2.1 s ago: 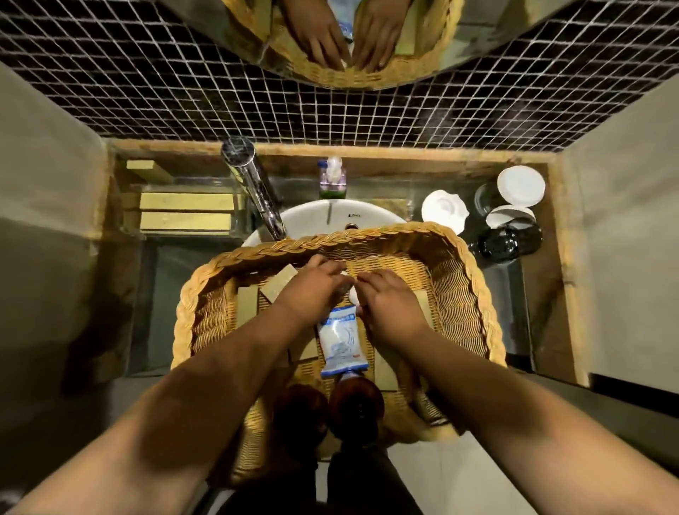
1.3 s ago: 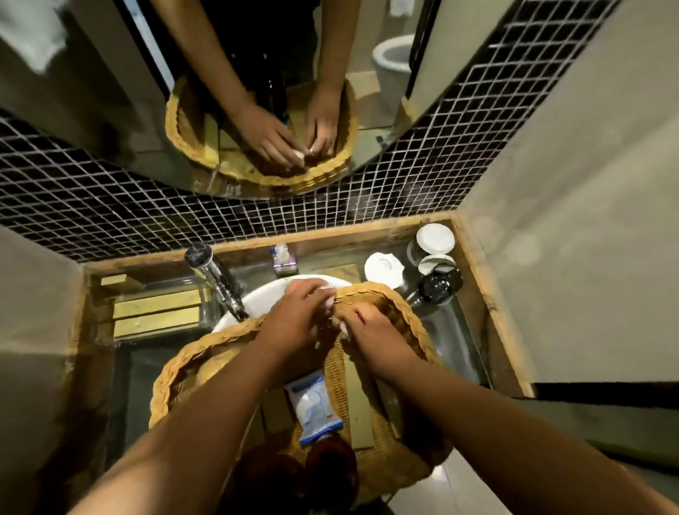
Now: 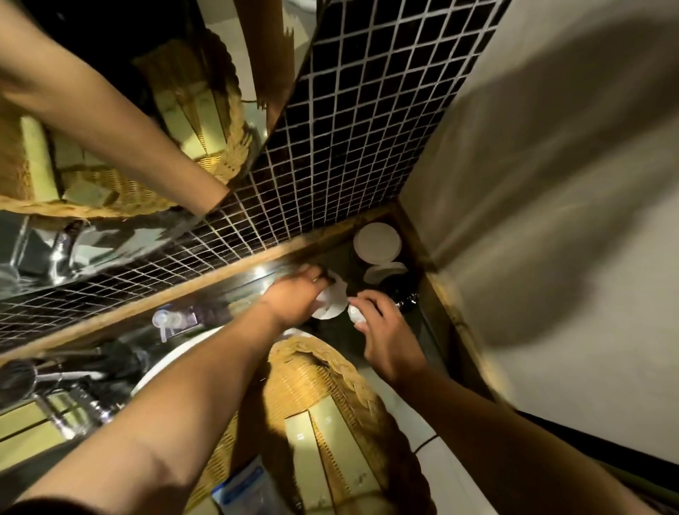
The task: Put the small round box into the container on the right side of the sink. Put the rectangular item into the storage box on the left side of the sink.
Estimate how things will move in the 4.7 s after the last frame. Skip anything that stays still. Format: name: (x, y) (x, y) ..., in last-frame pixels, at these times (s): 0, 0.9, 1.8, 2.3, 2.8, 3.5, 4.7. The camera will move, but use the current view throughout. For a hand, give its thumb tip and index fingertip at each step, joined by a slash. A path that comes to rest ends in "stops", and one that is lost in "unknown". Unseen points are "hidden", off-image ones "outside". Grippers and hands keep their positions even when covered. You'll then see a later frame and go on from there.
small round white box: (356, 313) (356, 331) (323, 297) stops
long pale yellow box: (309, 464) (309, 464) (309, 464) (309, 464) (309, 464) (309, 464) (321, 484)
long pale yellow box: (345, 448) (345, 448) (345, 448) (345, 448) (345, 448) (345, 448) (338, 424)
left hand: (324, 301)/(331, 276) (333, 313)/(333, 287) (283, 313)/(289, 285) (281, 318)/(283, 300) (283, 317)/(282, 292) (266, 332)/(261, 296) (314, 514)/(327, 459)
right hand: (367, 329)/(353, 301) (360, 349)/(352, 318) (327, 315)/(319, 291) (330, 314)/(316, 293) (331, 319)/(321, 283) (358, 319)/(332, 270) (341, 504)/(327, 436)

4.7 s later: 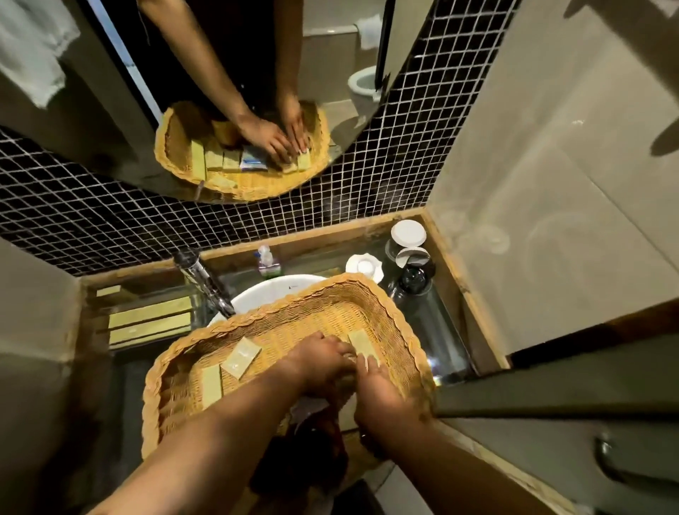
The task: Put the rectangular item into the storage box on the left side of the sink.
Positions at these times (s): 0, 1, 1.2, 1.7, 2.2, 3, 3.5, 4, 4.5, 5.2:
long pale yellow box: (347, 409) (304, 367) (306, 370) (292, 343) (193, 309) (146, 317) (170, 328) (170, 328) (169, 329) (160, 328)
long pale yellow box: (367, 356) (325, 332) (325, 336) (321, 326) (245, 277) (200, 279) (209, 278) (186, 284) (188, 280) (191, 278)
left hand: (348, 389)/(360, 361) (286, 371)/(295, 341) (286, 373)/(299, 346) (277, 359)/(309, 323) (174, 330)/(195, 287) (114, 345)/(147, 296) (142, 342)/(159, 306) (147, 332)/(155, 313) (160, 345)/(169, 316) (174, 355)/(185, 316)
right hand: (365, 399)/(360, 351) (332, 365)/(318, 328) (334, 368)/(321, 328) (332, 353)/(315, 318) (281, 300)/(231, 272) (251, 294)/(182, 270) (252, 304)/(193, 272) (224, 318)/(169, 277) (235, 310)/(174, 273) (242, 314)/(182, 271)

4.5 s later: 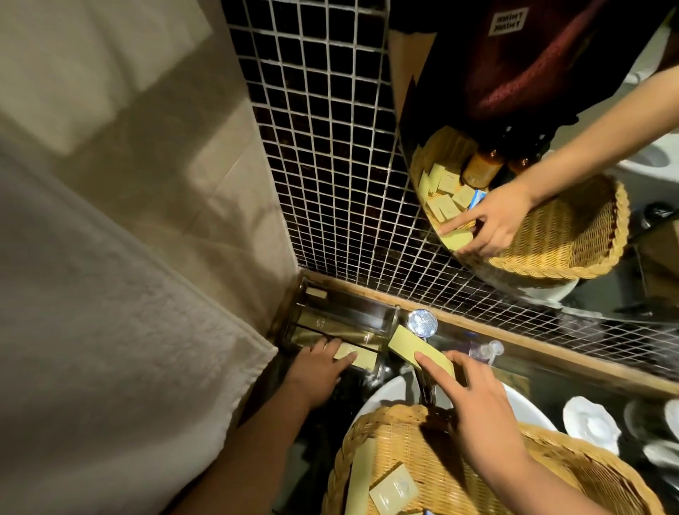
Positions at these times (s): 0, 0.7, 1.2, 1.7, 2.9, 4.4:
long pale yellow box: (339, 351) (333, 346) (330, 345) (323, 342) stops
long pale yellow box: (422, 355) (424, 352) (413, 351) (319, 333) (330, 332) (341, 342)
left hand: (336, 374)/(353, 347) (343, 392)/(367, 355) (344, 398)/(361, 359) (296, 422)/(317, 387) (299, 436)/(317, 393) (422, 477)/(441, 428)
right hand: (452, 415)/(420, 347) (452, 421)/(424, 345) (464, 410)/(417, 344) (350, 375)/(322, 329) (334, 371)/(315, 339) (456, 490)/(458, 417)

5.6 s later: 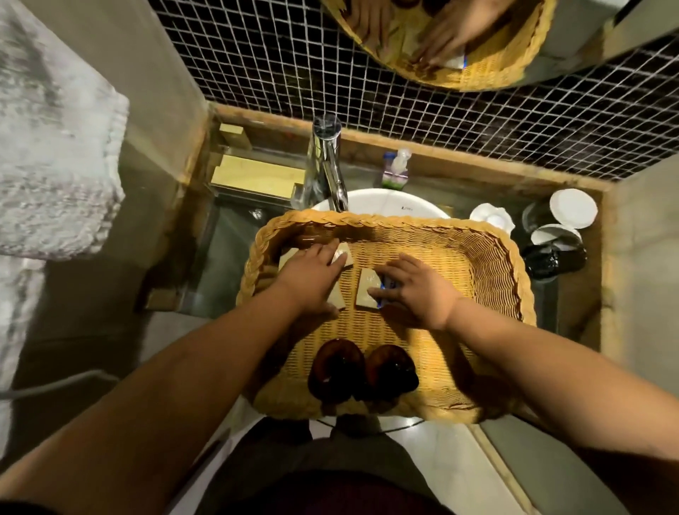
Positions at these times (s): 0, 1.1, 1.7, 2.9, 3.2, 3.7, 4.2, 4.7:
small pale yellow box: (339, 256) (345, 285) (333, 299) (342, 240) (306, 181) (267, 130) (222, 118) hidden
small pale yellow box: (334, 298) (357, 310) (372, 294) (369, 245) (358, 174) (310, 130) (278, 124) hidden
small pale yellow box: (368, 288) hidden hidden hidden (400, 286) (400, 286) hidden hidden
blue and white packet: (386, 290) (441, 300) (441, 300) (441, 300) (441, 300) (441, 300) hidden hidden
left hand: (340, 311)/(346, 249) (349, 294)/(350, 257) (320, 324)/(346, 273) (345, 265)/(351, 211) (300, 206)/(310, 143) (268, 159)/(281, 99) (231, 132)/(235, 113) (243, 138)/(238, 127)
right hand: (387, 311)/(370, 289) (373, 330)/(355, 288) (371, 321)/(371, 264) (366, 276)/(363, 215) (359, 207)/(345, 138) (313, 129)/(298, 82) (276, 116)/(264, 88) (259, 141)/(260, 121)

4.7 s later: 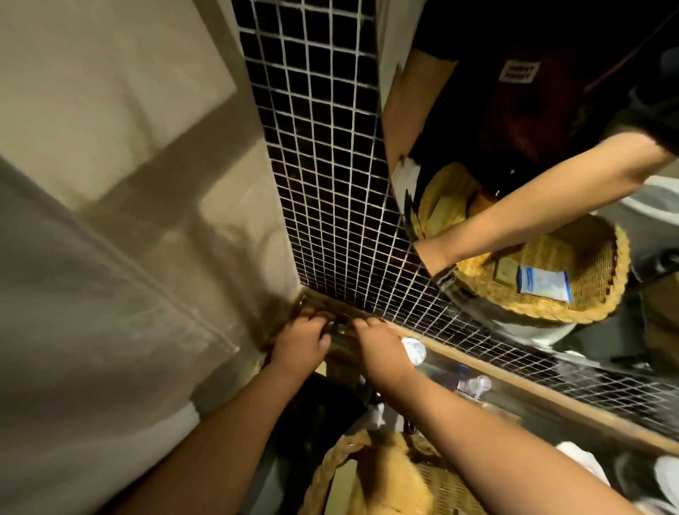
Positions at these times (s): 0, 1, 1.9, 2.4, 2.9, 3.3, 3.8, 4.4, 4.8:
left hand: (328, 337)/(325, 322) (321, 322)/(324, 295) (308, 351)/(314, 320) (305, 346)/(306, 329) (314, 361)/(317, 329) (306, 365)/(319, 330) (317, 360)/(315, 319) (310, 368)/(322, 326) (301, 368)/(314, 331)
right hand: (344, 349)/(348, 327) (348, 331)/(343, 326) (344, 338)/(341, 326) (334, 351)/(332, 348) (341, 358)/(340, 348) (340, 366)/(340, 335) (341, 359)/(339, 330) (322, 361)/(324, 331) (319, 359)/(325, 318)

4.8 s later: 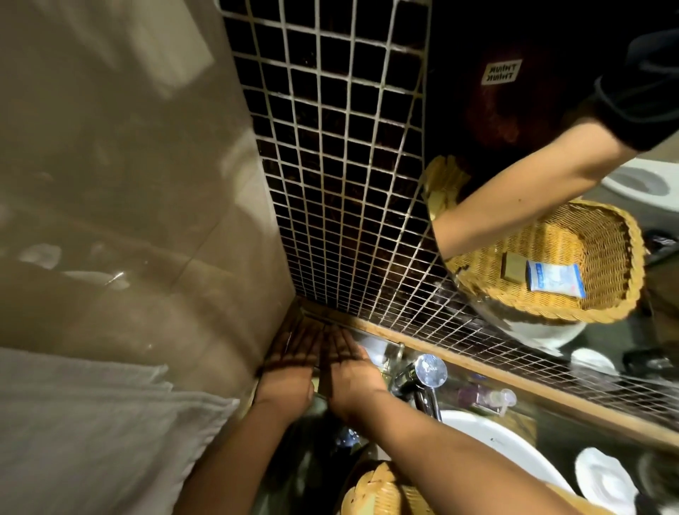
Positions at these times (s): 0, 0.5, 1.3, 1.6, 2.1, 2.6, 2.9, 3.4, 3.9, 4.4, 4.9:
small pale yellow box: hidden hidden outside outside outside outside outside (372, 434) (342, 355) (336, 342) (333, 345)
left hand: (303, 391)/(314, 347) (327, 397)/(331, 355) outside outside outside outside outside/(505, 499) (324, 456)/(307, 413) (315, 423)/(315, 384) (324, 419)/(316, 384) (325, 393)/(319, 365)
right hand: (323, 380)/(326, 332) (369, 407)/(366, 348) outside outside outside outside outside (387, 446)/(375, 410) (358, 370)/(347, 342) (354, 366)/(341, 333) (349, 375)/(343, 338)

